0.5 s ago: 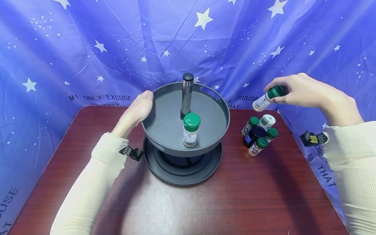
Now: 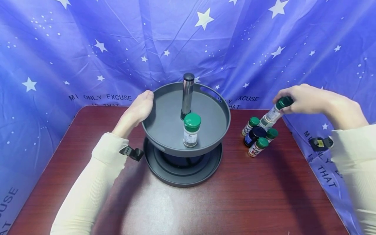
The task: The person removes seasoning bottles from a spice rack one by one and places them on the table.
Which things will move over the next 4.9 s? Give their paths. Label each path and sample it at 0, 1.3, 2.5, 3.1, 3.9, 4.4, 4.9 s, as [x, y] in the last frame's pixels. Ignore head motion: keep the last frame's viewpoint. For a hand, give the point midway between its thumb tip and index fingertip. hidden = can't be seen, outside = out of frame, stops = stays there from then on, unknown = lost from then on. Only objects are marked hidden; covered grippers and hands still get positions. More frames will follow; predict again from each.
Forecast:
green-capped seasoning bottle with white label: [277, 110] [279, 133] [269, 142] [267, 144] stops
right hand: [283, 107] [287, 132] [277, 144] [272, 148] [273, 144] [273, 142] [275, 139]

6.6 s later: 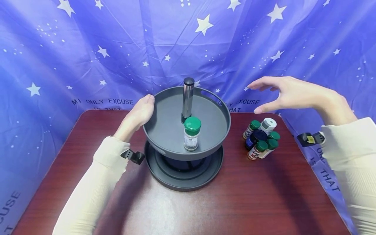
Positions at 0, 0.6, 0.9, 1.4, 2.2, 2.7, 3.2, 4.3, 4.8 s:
green-capped seasoning bottle with white label: [192, 134] [192, 134] [192, 134] [192, 134] [192, 134] [192, 134] [190, 137] [203, 120] [219, 104]
right hand: [257, 100] [235, 103] [223, 111] [211, 122] [180, 139] [178, 147] [186, 146] [204, 121] [218, 104]

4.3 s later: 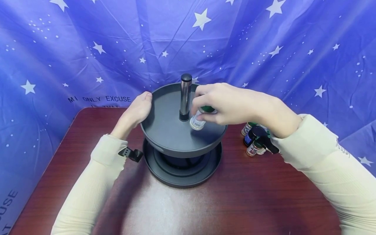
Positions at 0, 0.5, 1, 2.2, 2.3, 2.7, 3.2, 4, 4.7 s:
green-capped seasoning bottle with white label: [201, 117] [218, 100] [230, 97] [260, 99] [260, 99] [265, 107] [266, 115] [269, 135] [272, 151]
right hand: [202, 118] [217, 101] [229, 95] [259, 99] [260, 99] [264, 105] [271, 113] [277, 133] [278, 148]

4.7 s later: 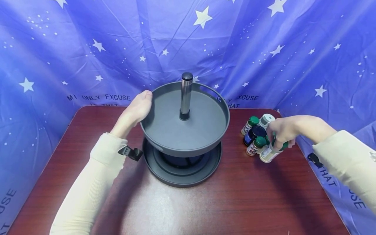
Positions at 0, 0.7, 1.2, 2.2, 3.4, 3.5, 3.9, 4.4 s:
green-capped seasoning bottle with white label: [273, 151] [272, 153] [270, 154] [267, 153] [264, 153] stops
right hand: [278, 148] [277, 151] [278, 153] [275, 156] [273, 149] stops

